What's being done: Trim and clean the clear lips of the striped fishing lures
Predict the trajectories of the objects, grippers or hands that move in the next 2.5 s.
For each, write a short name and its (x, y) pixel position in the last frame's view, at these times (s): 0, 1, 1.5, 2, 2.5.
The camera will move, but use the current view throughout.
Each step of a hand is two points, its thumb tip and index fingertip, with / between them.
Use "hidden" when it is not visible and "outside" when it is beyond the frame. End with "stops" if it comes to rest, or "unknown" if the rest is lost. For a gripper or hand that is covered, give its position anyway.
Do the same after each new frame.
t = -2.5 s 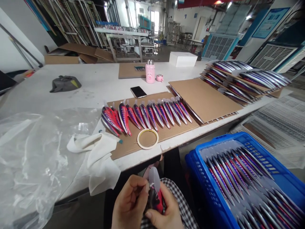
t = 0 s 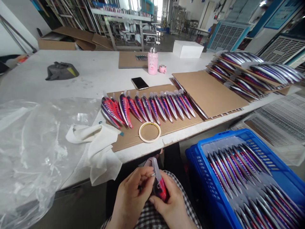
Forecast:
left hand: (151, 179)/(153, 174) (150, 179)/(153, 174) (150, 180)/(152, 177) (149, 179)/(149, 183) (150, 178)/(151, 185)
right hand: (155, 197)/(157, 172) (155, 197)/(156, 172) (153, 203)/(152, 173) (153, 206)/(150, 176) (153, 202)/(153, 173)

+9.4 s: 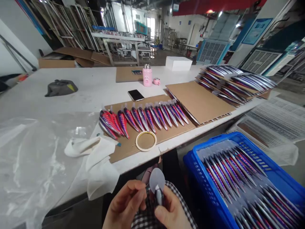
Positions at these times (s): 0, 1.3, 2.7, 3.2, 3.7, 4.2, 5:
red and purple striped fishing lure: (158, 195) (162, 188) (159, 195) (158, 196) (158, 194) (157, 195) (156, 197)
left hand: (144, 190)/(142, 188) (153, 185)/(151, 189) (150, 192)/(152, 195) (150, 191)/(152, 189) (151, 186)/(151, 189) (147, 188)/(149, 186) (149, 189)/(148, 189)
right hand: (159, 213)/(149, 187) (160, 202)/(155, 179) (151, 209)/(154, 184) (151, 211)/(151, 184) (150, 206)/(150, 183) (154, 207)/(151, 183) (152, 210)/(150, 184)

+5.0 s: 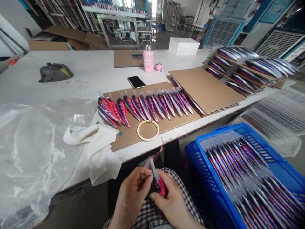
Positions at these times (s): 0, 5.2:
left hand: (151, 177)/(151, 177) (6, 183)/(5, 188)

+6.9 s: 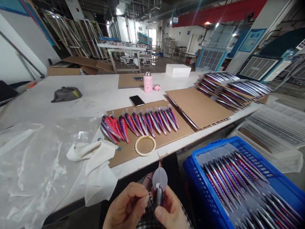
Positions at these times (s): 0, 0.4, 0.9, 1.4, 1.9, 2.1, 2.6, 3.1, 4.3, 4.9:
red and purple striped fishing lure: (159, 195) (159, 198) (155, 199) (156, 205) (156, 204) (155, 205) (153, 206) stops
left hand: (146, 198)/(145, 195) (152, 189)/(152, 192) (146, 192)/(147, 188) (149, 198)/(150, 196) (148, 196)/(150, 190) (146, 193)/(148, 191) (144, 195)/(146, 193) (144, 196)/(147, 195) (143, 200)/(144, 197) (144, 198)/(142, 195)
right hand: (159, 214)/(153, 185) (150, 211)/(154, 184) (154, 221)/(148, 187) (145, 222)/(148, 190) (145, 220)/(146, 194) (145, 220)/(145, 195) (145, 221)/(144, 202) (141, 220)/(142, 205) (146, 206)/(144, 207) (146, 209)/(143, 201)

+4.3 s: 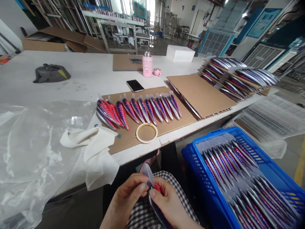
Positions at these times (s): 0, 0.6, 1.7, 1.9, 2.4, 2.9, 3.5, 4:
left hand: (146, 185)/(147, 182) (147, 182)/(145, 180) (147, 183)/(148, 183) (146, 183)/(147, 183) (146, 184)/(148, 183) (146, 186)/(146, 187) (147, 185)/(147, 189) (146, 185)/(144, 195)
right hand: (150, 191)/(147, 191) (149, 192)/(146, 185) (148, 198)/(147, 187) (148, 199)/(146, 187) (147, 200)/(146, 188) (148, 202)/(148, 193) (148, 203)/(146, 192) (147, 205)/(146, 193)

